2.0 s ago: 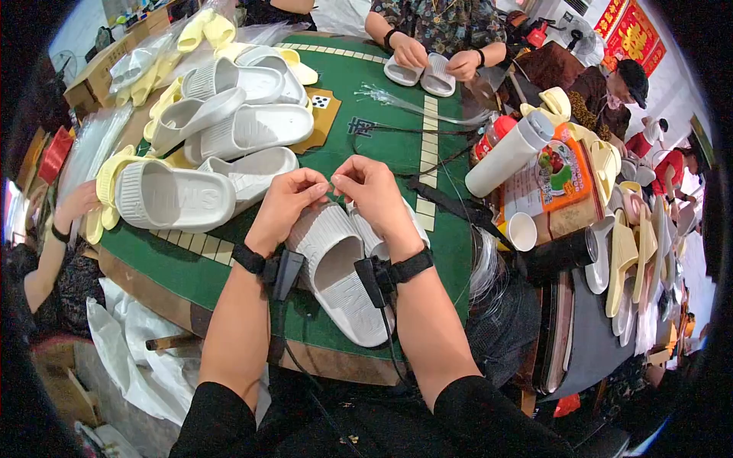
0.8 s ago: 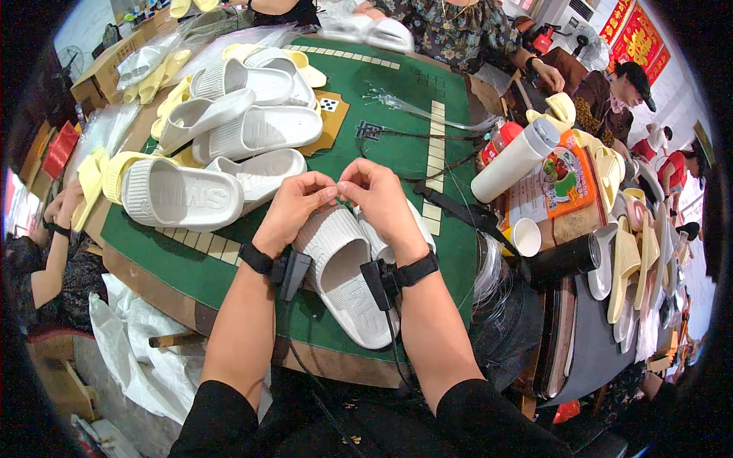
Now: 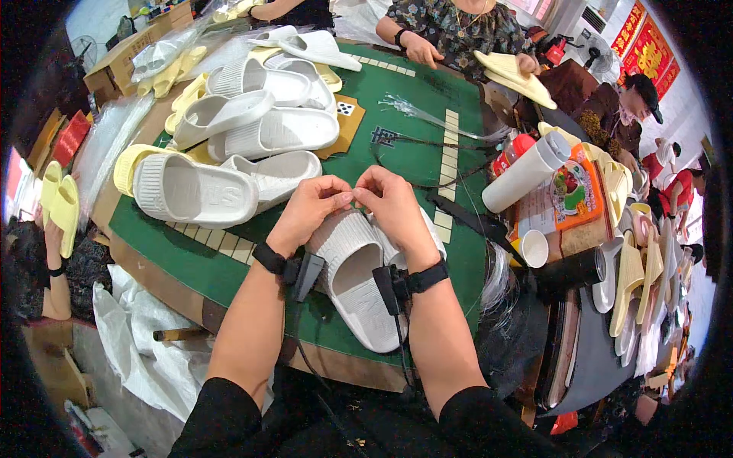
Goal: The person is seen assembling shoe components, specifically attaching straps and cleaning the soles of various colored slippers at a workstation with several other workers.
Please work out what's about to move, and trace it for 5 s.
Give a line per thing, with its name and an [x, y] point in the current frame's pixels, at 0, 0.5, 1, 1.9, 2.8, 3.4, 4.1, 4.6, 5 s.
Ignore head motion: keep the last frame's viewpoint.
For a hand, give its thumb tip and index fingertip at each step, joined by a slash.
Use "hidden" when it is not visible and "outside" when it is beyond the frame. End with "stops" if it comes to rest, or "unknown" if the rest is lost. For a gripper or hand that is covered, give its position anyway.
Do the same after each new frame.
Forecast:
white ribbed slipper: [359, 281] [359, 281] [359, 281] [359, 281] [391, 274] [365, 245] [218, 79] stops
white ribbed slipper: [395, 246] [395, 246] [395, 246] [395, 246] [436, 270] [427, 249] hidden hidden hidden
white ribbed slipper: hidden hidden hidden hidden hidden hidden hidden [673, 272] [670, 248]
white ribbed slipper: hidden hidden hidden hidden hidden hidden hidden [685, 292] [679, 273]
left hand: [351, 196]/[353, 197] [351, 196]/[352, 198] [360, 196]/[363, 198] [344, 173]/[347, 172] [417, 252]/[417, 207] [395, 216]/[395, 177] [367, 307]/[371, 288] [357, 293]/[363, 285] [350, 294]/[354, 286]
right hand: [357, 193]/[361, 191] [355, 192]/[359, 191] [364, 192]/[367, 194] [435, 144]/[434, 148] unknown

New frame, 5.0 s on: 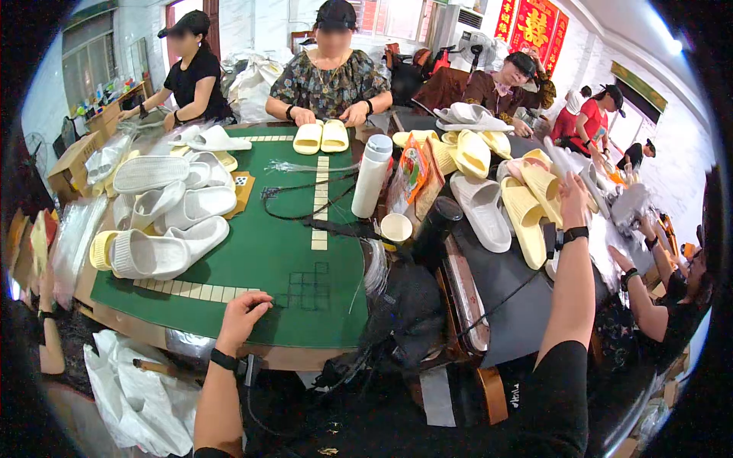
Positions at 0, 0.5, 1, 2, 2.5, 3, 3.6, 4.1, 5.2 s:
white ribbed slipper: [567, 166] [600, 146] [429, 133] [245, 298] [262, 287] [245, 291] stops
white ribbed slipper: [586, 177] [568, 185] [340, 233] [274, 270] [287, 266] stops
left hand: [266, 306]/[269, 300] [269, 303]/[269, 298] [254, 305]/[256, 289] [211, 298]/[192, 279] [236, 268]/[225, 242] [310, 338]/[324, 346] [279, 342]/[280, 332] [293, 359]/[291, 347] [269, 345]/[264, 337]
right hand: [569, 172]/[568, 172] [630, 164]/[611, 143] [578, 197]/[539, 153] [323, 292]/[325, 286] [333, 311]/[335, 306] [349, 252]/[344, 252] [330, 304]/[318, 287] [307, 340]/[296, 333] [326, 317]/[321, 311]

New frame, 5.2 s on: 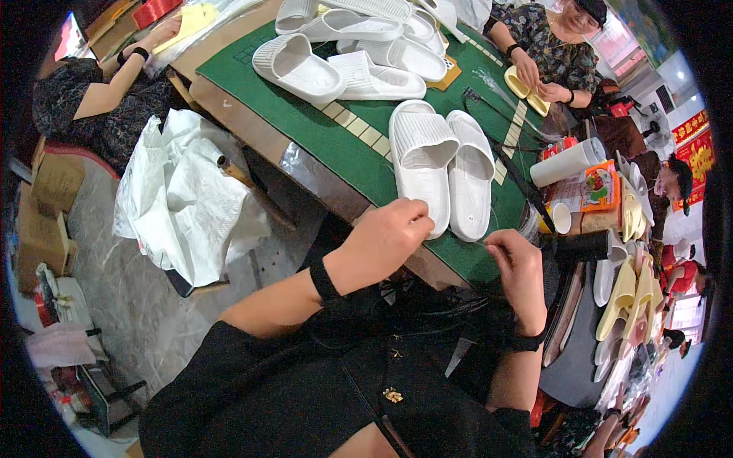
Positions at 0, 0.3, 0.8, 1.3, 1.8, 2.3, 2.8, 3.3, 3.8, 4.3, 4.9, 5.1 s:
thin clear plastic tie: [460, 237] [499, 248] [517, 234] [492, 219] [474, 194] [459, 169] [457, 161] hidden hidden hidden hidden hidden
left hand: [419, 238]/[422, 228] [410, 230]/[410, 221] [412, 236]/[415, 226] [409, 239]/[411, 228] [389, 212]/[389, 201] [418, 102]/[405, 95] [432, 109]/[429, 109] [452, 112]/[452, 110] [447, 122]/[449, 122] [446, 108]/[446, 106] [432, 116]/[435, 112] [436, 117]/[439, 112]
right hand: [492, 251]/[493, 243] [508, 246]/[508, 241] [531, 238]/[531, 233] [494, 232]/[498, 225] [475, 201]/[480, 200] [469, 184]/[469, 180] [468, 184]/[466, 176] [464, 182]/[461, 173] [462, 181]/[458, 169] stops

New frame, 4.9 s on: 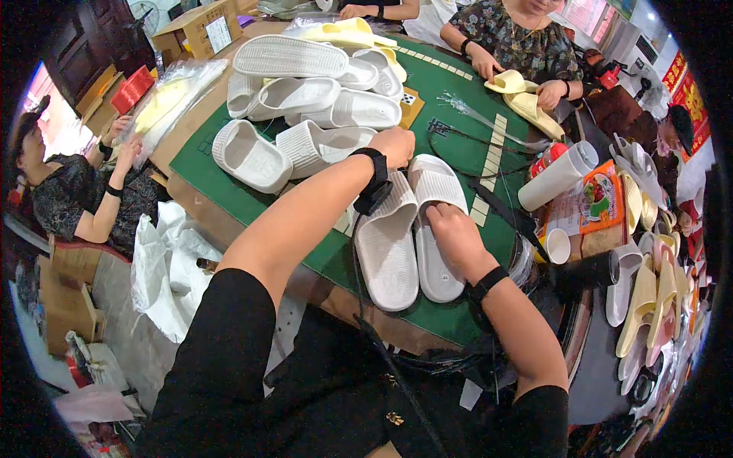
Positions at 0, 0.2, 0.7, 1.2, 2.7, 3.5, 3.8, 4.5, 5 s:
thin clear plastic tie: hidden hidden hidden hidden [422, 159] [407, 153] [413, 161] [409, 161] [401, 156]
left hand: [401, 163]/[404, 157] [404, 164]/[408, 156] [401, 164]/[402, 161] [402, 168]/[405, 164] [404, 146]/[402, 142] [399, 155]/[401, 155] [403, 166]/[403, 166] [402, 166]/[402, 168] [395, 163]/[400, 162]
right hand: [440, 228]/[433, 215] [440, 228]/[435, 216] [441, 228]/[434, 217] [441, 226]/[433, 214] [444, 201]/[438, 182] [411, 155]/[412, 157] [422, 147]/[421, 148] [413, 156]/[414, 157] [408, 156]/[411, 158]

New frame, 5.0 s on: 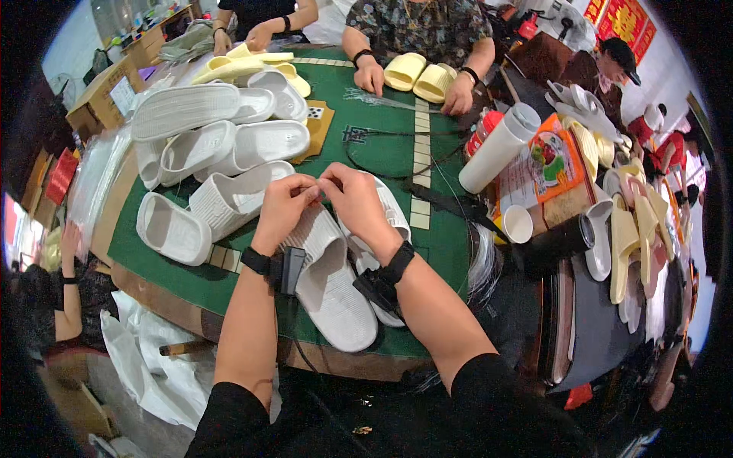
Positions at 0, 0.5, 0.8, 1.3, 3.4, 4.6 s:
thin clear plastic tie: [317, 183] [320, 191] [322, 189] [301, 189] [323, 188] [325, 186]
left hand: [314, 192]/[320, 189] [320, 197]/[320, 197] [320, 195]/[319, 196] [304, 196]/[305, 198] [318, 195]/[318, 194] [320, 194]/[319, 193]
right hand: [323, 183]/[327, 183] [324, 188]/[329, 190] [326, 186]/[330, 184] [307, 187]/[312, 186] [328, 184]/[333, 185] [330, 182]/[335, 182]

